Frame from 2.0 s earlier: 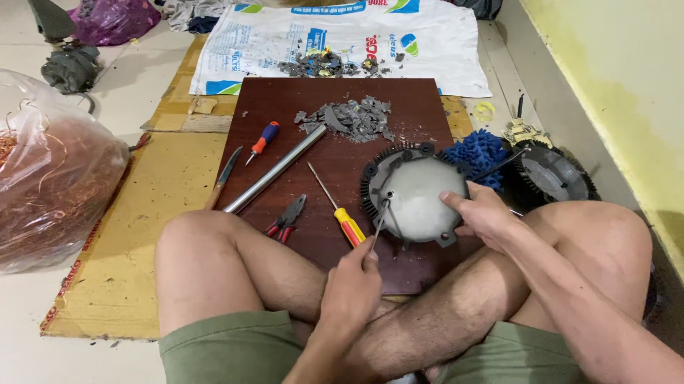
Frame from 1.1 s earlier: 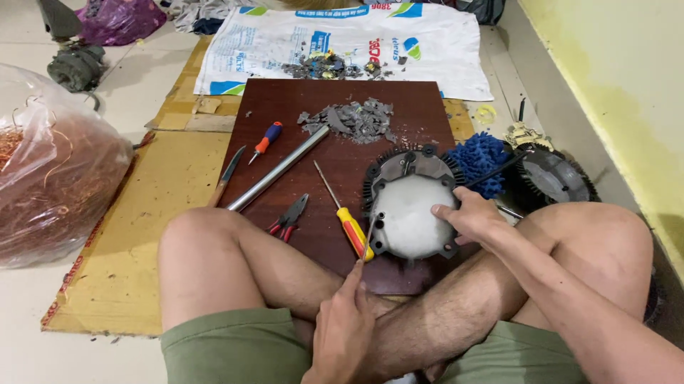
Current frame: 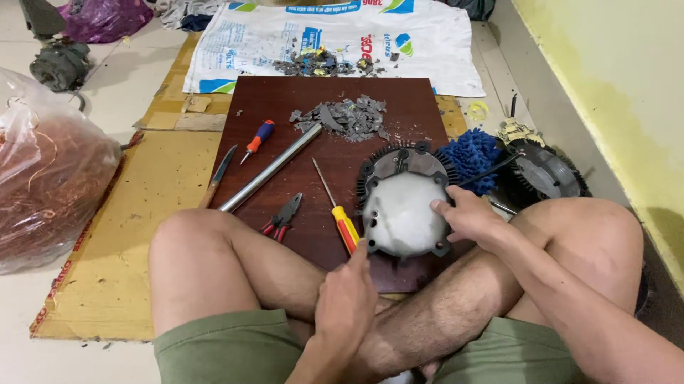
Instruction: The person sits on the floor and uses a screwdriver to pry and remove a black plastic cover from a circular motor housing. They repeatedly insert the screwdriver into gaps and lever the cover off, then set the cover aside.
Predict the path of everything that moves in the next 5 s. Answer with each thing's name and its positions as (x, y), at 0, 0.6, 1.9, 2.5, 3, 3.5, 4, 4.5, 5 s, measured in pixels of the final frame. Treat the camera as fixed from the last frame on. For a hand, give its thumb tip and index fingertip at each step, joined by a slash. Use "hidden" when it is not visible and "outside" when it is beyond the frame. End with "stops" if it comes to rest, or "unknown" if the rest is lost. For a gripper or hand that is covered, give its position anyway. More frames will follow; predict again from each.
long thin screwdriver with dark handle: (363, 243) (339, 233) (339, 239) (340, 245) (351, 250) (355, 239) (353, 232) (359, 223) (358, 231)
round black finned motor housing with cable: (405, 190) (404, 189) (404, 189) (400, 184) (405, 208) (405, 209) (410, 206) (411, 203) (408, 210)
gray and black plastic cover: (406, 215) (398, 161) (524, 133) (514, 128) stops
left hand: (365, 265)/(364, 243) (334, 264)/(337, 237) (335, 265)/(339, 243) (335, 266)/(340, 244) (345, 277)/(352, 257) (353, 267)/(359, 260) (346, 259)/(355, 240) (355, 233)/(357, 223) (358, 250)/(360, 231)
right hand: (434, 202)/(437, 196) (440, 188)/(424, 174) (544, 144)/(560, 120) (404, 186)/(429, 140) (421, 206)/(427, 161) (410, 171)/(431, 175) (419, 168)/(441, 180) (420, 165)/(442, 171) (388, 173)/(390, 158)

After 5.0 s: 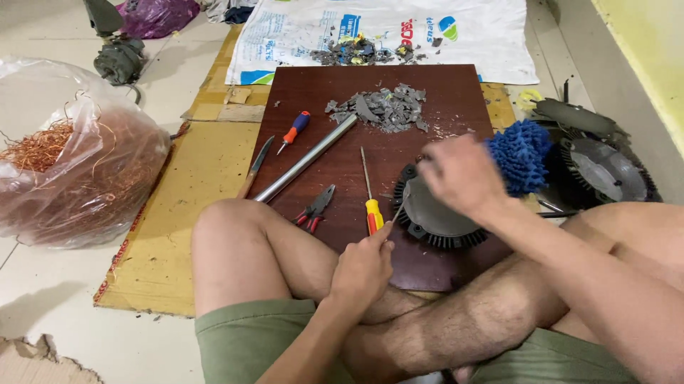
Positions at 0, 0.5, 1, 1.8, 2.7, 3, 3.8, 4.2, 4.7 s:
long thin screwdriver with dark handle: (390, 225) (371, 234) (375, 239) (378, 234) (364, 237) (374, 228) (383, 216) (382, 212) (382, 208)
round black finned motor housing with cable: (445, 206) (449, 199) (449, 201) (446, 207) (433, 239) stops
left hand: (389, 245)/(393, 226) (365, 252)/(371, 236) (367, 254)/(371, 240) (370, 255)/(381, 237) (350, 245)/(362, 246) (359, 237)/(370, 241) (369, 219)/(368, 226) (383, 201)/(380, 204) (367, 197)/(360, 196)
right hand: (424, 167)/(428, 151) (413, 210)/(409, 198) (418, 202)/(416, 200) (450, 162)/(471, 170) (416, 185)/(432, 189) stops

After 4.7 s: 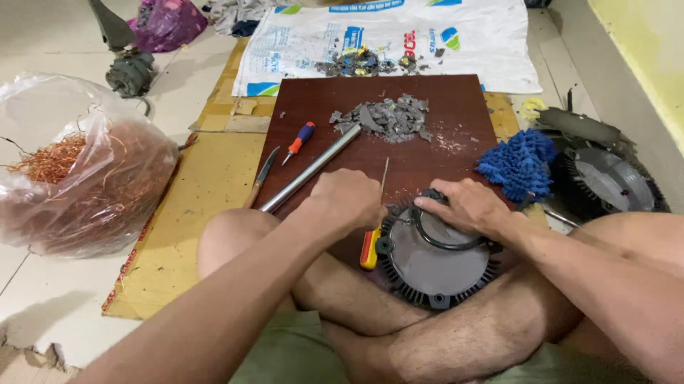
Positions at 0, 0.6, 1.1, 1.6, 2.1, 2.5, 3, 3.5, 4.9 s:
long thin screwdriver with dark handle: (385, 218) (367, 219) (350, 218) (368, 212) (359, 214) (356, 218) (375, 229) (371, 247) (387, 237)
round black finned motor housing with cable: (438, 252) (436, 251) (435, 247) (437, 250) (437, 250) (437, 251) (438, 250) (436, 251) (441, 234)
left hand: (370, 207)/(363, 206) (361, 216)/(347, 225) (341, 207)/(324, 224) (346, 197)/(337, 207) (342, 200)/(328, 207) (343, 206)/(327, 214) (355, 229)/(352, 228) (347, 271)/(355, 266) (390, 235)/(394, 237)
right hand: (418, 199)/(432, 199) (419, 199)/(432, 201) (420, 198)/(432, 197) (423, 198)/(432, 196) (423, 198)/(433, 197) (424, 197)/(435, 199) (420, 199)/(433, 200) (416, 198)/(434, 198) (428, 186)/(443, 194)

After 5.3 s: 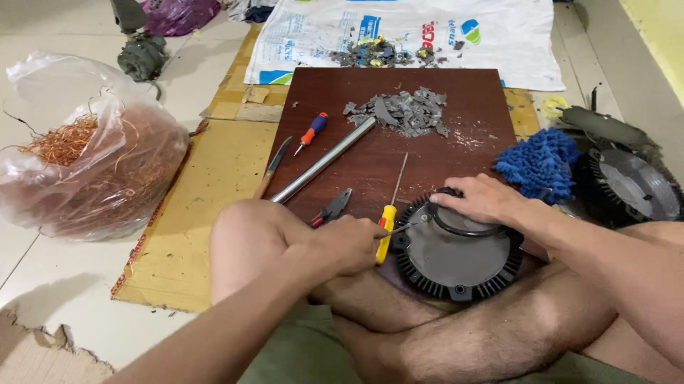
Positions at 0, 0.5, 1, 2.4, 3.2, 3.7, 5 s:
long thin screwdriver with dark handle: (389, 234) (390, 236) (413, 230) (399, 232) (408, 228) (419, 232) hidden
left hand: (375, 242)/(387, 243) (376, 245)/(389, 240) (420, 242)/(422, 240) (401, 249)/(402, 235) (395, 232)/(386, 232) (415, 253)/(421, 248) (408, 231)/(407, 232)
right hand: (435, 197)/(449, 201) (429, 195)/(445, 201) (436, 183)/(451, 192) (431, 168)/(434, 160) (448, 180)/(462, 189) (461, 179)/(477, 187) (447, 181)/(462, 194)

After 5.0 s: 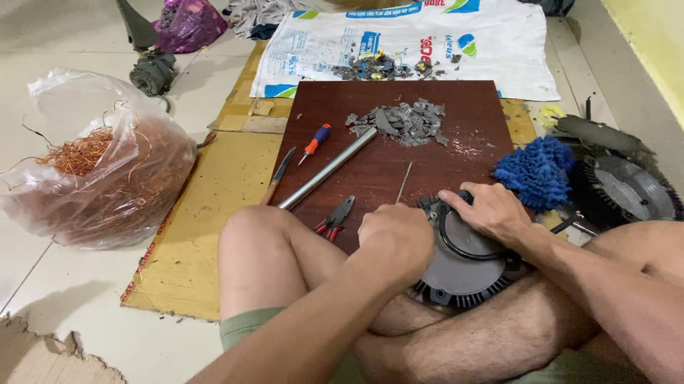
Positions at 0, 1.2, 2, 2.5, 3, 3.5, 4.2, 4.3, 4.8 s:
long thin screwdriver with dark handle: hidden (399, 238) (414, 244) (406, 248) (393, 258) (406, 252) (423, 245) (426, 243) (403, 257)
round black finned motor housing with cable: (457, 250) (460, 249) (463, 241) (454, 236) (458, 241) (465, 247) (465, 240) (468, 241) (461, 239)
left hand: (410, 238)/(408, 239) (369, 259)/(391, 245) (410, 265)/(413, 245) (405, 267)/(408, 248) (391, 276)/(394, 260) (408, 251)/(405, 253) (422, 277)/(420, 246) (424, 274)/(423, 245) (392, 279)/(404, 262)
right hand: (447, 189)/(462, 202) (450, 192)/(467, 207) (456, 185)/(471, 197) (426, 226)/(411, 204) (427, 170)/(443, 152) (441, 183)/(454, 194) (454, 182)/(468, 190) (456, 182)/(469, 195) (435, 217)/(433, 199)

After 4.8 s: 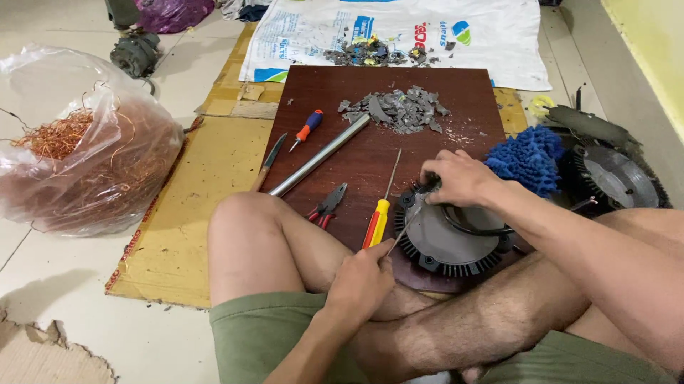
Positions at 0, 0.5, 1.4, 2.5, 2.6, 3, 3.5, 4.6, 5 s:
long thin screwdriver with dark handle: (394, 242) (393, 244) (404, 220) (397, 236) (396, 238) (392, 246) (408, 219) (407, 233) (406, 237)
left hand: (384, 264)/(395, 247) (383, 263)/(394, 242) (385, 228)/(389, 232) (388, 265)/(395, 241) (387, 266)/(394, 242) (384, 274)/(392, 249) (391, 225)/(383, 227) (407, 257)/(405, 256) (402, 275)/(404, 260)
right hand: (426, 202)/(424, 185) (415, 193)/(429, 186) (433, 169)/(446, 177) (425, 176)/(441, 172) (417, 190)/(434, 186) (422, 166)/(434, 165) (437, 169)/(450, 181) (445, 168)/(456, 180) (443, 169)/(455, 177)

